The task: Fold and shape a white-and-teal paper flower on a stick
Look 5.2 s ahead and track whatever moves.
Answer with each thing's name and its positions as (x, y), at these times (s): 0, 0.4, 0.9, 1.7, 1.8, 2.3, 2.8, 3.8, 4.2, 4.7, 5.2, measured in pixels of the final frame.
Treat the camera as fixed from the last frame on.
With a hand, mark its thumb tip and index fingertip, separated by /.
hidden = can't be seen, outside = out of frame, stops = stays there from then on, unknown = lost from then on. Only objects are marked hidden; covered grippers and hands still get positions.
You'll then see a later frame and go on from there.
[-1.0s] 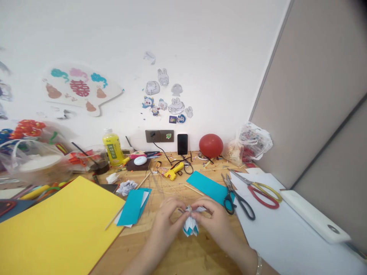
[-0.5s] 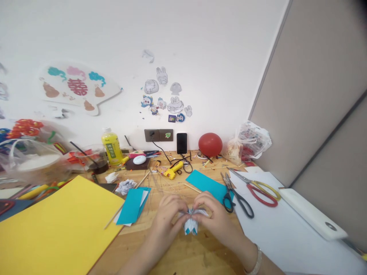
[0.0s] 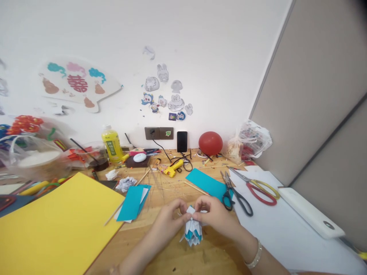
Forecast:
white-and-teal paper flower: (193, 228) (191, 225) (192, 226) (190, 237) (190, 237) (191, 236) (190, 229) (186, 224) stops
left hand: (189, 214)/(188, 216) (188, 213)/(187, 217) (190, 215)/(192, 219) (188, 225)/(189, 227) (187, 224)/(189, 227) (189, 222)/(191, 228) (189, 209)/(192, 209) (184, 202)/(184, 207) stops
right hand: (192, 216)/(196, 214) (192, 213)/(195, 213) (194, 216)/(193, 215) (190, 226)/(192, 225) (191, 225)/(192, 226) (193, 223)/(191, 224) (192, 216)/(188, 219) (193, 225)/(184, 222) (193, 224)/(184, 222) stops

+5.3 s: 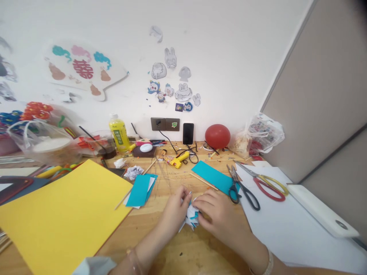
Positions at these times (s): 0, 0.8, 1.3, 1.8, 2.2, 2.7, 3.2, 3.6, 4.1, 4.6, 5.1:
white-and-teal paper flower: (192, 215) (192, 214) (192, 213) (191, 203) (182, 208) (191, 213) (196, 215) (195, 215) (197, 214) (198, 216) (197, 205)
left hand: (191, 194)/(190, 199) (191, 194)/(191, 198) (190, 193)/(190, 197) (188, 185)/(184, 191) (181, 185)/(178, 192) (191, 188)/(189, 195) (199, 203)/(198, 202) (198, 202)/(197, 202) (197, 204)/(198, 204) (198, 206)/(203, 207) (194, 192)/(193, 186)
right hand: (199, 210)/(191, 211) (202, 210)/(191, 207) (201, 213)/(189, 210) (196, 209)/(190, 198) (194, 214)/(186, 202) (196, 203)/(196, 203) (196, 204)/(200, 207) (196, 205)/(198, 204) (197, 205)/(199, 204) (198, 204)/(199, 203) (198, 192)/(203, 194)

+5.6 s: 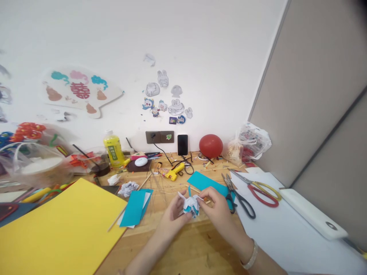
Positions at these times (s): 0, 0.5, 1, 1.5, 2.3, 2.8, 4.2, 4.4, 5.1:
white-and-teal paper flower: (191, 205) (188, 205) (184, 208) (182, 209) (176, 207) (182, 211) (188, 210) (188, 208) (190, 210)
left hand: (191, 213)/(189, 191) (185, 209)/(185, 192) (182, 217)/(186, 196) (181, 214)/(185, 198) (185, 211)/(178, 193) (191, 217)/(185, 198) (187, 211)/(177, 188) (187, 210)/(179, 189) (189, 212)/(177, 189)
right hand: (198, 197)/(200, 201) (198, 201)/(197, 202) (194, 204)/(191, 204) (196, 212)/(186, 206) (194, 220)/(184, 200) (200, 218)/(191, 209) (199, 207)/(196, 203) (198, 207)/(197, 203) (202, 204)/(198, 202)

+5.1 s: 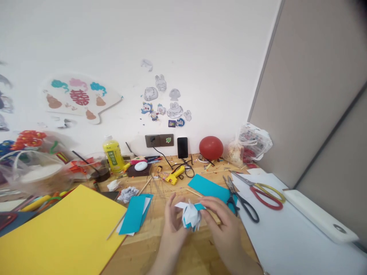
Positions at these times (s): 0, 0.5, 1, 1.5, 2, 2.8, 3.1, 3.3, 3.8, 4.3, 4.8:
white-and-teal paper flower: (191, 215) (191, 218) (194, 225) (193, 224) (193, 226) (193, 226) (195, 230) (196, 231) (192, 223) stops
left hand: (190, 218)/(178, 194) (189, 221)/(187, 212) (192, 225)/(195, 216) (191, 225)/(194, 215) (191, 226)/(194, 216) (192, 225)/(196, 218) (193, 227)/(197, 221) (195, 230)/(199, 218) (190, 224)/(195, 213) (188, 225)/(197, 215) (186, 224)/(195, 216)
right hand: (203, 209)/(198, 207) (201, 206)/(199, 206) (199, 211)/(200, 215) (198, 212)/(199, 219) (199, 215)/(197, 220) (208, 210)/(205, 213) (208, 209)/(202, 211) (202, 208)/(199, 209) (203, 218)/(198, 215) (200, 217)/(197, 220) (200, 216)/(197, 220)

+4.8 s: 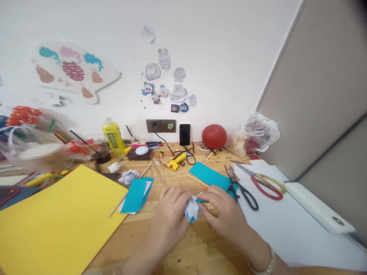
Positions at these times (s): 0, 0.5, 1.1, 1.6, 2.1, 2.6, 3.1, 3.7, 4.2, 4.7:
white-and-teal paper flower: (192, 209) (193, 210) (191, 207) (189, 205) (188, 206) (189, 210) (189, 210) (192, 209) (187, 206) (185, 206)
left hand: (186, 208)/(195, 201) (186, 208)/(196, 201) (183, 206)/(193, 198) (181, 206)/(191, 195) (182, 206)/(187, 197) (188, 209)/(189, 197) (188, 208)/(188, 197) (188, 208)/(193, 200) (182, 204)/(189, 196) (180, 204)/(186, 195)
right hand: (201, 201)/(197, 204) (203, 200)/(199, 203) (199, 200)/(199, 209) (199, 204)/(192, 199) (202, 213)/(195, 206) (209, 215)/(196, 203) (207, 215)/(195, 205) (205, 219)/(201, 203) (201, 216)/(192, 204) (200, 215)/(190, 203)

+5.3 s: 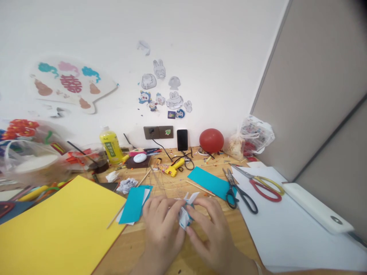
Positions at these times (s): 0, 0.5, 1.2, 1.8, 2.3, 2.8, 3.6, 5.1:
left hand: (178, 213)/(186, 205) (188, 216)/(187, 209) (184, 213)/(184, 206) (185, 209)/(188, 204) (186, 209)/(189, 205) (188, 212)/(188, 195) (192, 215)/(184, 195) (183, 219)/(195, 202)
right hand: (195, 226)/(187, 209) (203, 223)/(194, 212) (197, 224)/(191, 208) (201, 224)/(192, 207) (198, 225)/(189, 210) (199, 208)/(196, 206) (200, 208)/(197, 202) (198, 206)/(196, 207)

